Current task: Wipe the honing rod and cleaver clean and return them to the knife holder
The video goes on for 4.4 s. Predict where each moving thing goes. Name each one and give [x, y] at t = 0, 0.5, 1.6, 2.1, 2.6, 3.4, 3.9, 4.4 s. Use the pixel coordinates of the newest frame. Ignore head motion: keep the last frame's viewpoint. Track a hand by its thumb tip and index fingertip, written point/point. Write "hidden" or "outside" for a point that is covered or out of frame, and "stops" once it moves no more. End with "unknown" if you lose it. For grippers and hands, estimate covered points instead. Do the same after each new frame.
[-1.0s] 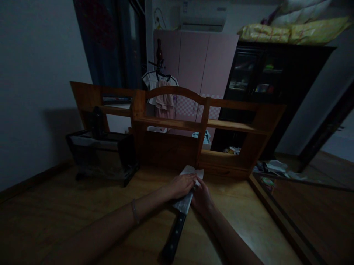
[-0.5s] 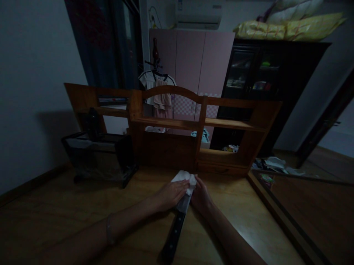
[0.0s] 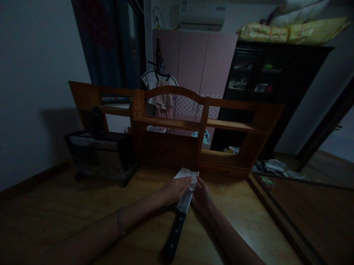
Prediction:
white paper wipe: [187, 179] [186, 192] [183, 196] [182, 194] [175, 188] [187, 175] [183, 188] [178, 211]
left hand: [189, 188]/[194, 181] [186, 204]/[194, 196] [183, 212]/[192, 202] [181, 210]/[189, 199] [174, 199]/[181, 190] [191, 182]/[193, 176] [186, 199]/[191, 191] [178, 233]/[188, 219]

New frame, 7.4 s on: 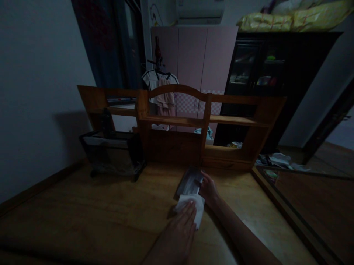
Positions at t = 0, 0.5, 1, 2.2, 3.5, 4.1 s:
steel cleaver with black handle: hidden [188, 198] [190, 195] [199, 203] [209, 207] [210, 207]
white paper wipe: [190, 208] [185, 222] [189, 215] [185, 217] [193, 241] [201, 228]
left hand: [192, 229]/[197, 212] [180, 246]/[191, 228] [187, 241]/[196, 223] [179, 219]/[182, 222] [176, 251]/[195, 231] [186, 251]/[203, 222]

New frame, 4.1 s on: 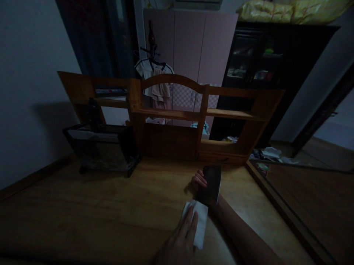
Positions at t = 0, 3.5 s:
white paper wipe: [195, 222] [197, 204]
left hand: [180, 244]/[197, 216] [192, 218]/[197, 203]

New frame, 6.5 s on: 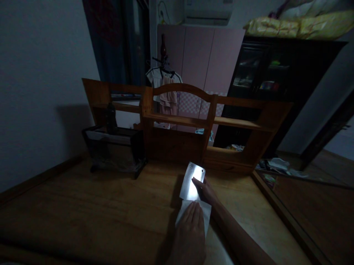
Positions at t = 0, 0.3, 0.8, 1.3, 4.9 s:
white paper wipe: [194, 215] [194, 215] [192, 210] [192, 209] [183, 213]
left hand: [202, 228]/[203, 211] [199, 230]/[203, 212] [201, 229]/[202, 211] [200, 230]/[201, 211] [186, 205]/[186, 202]

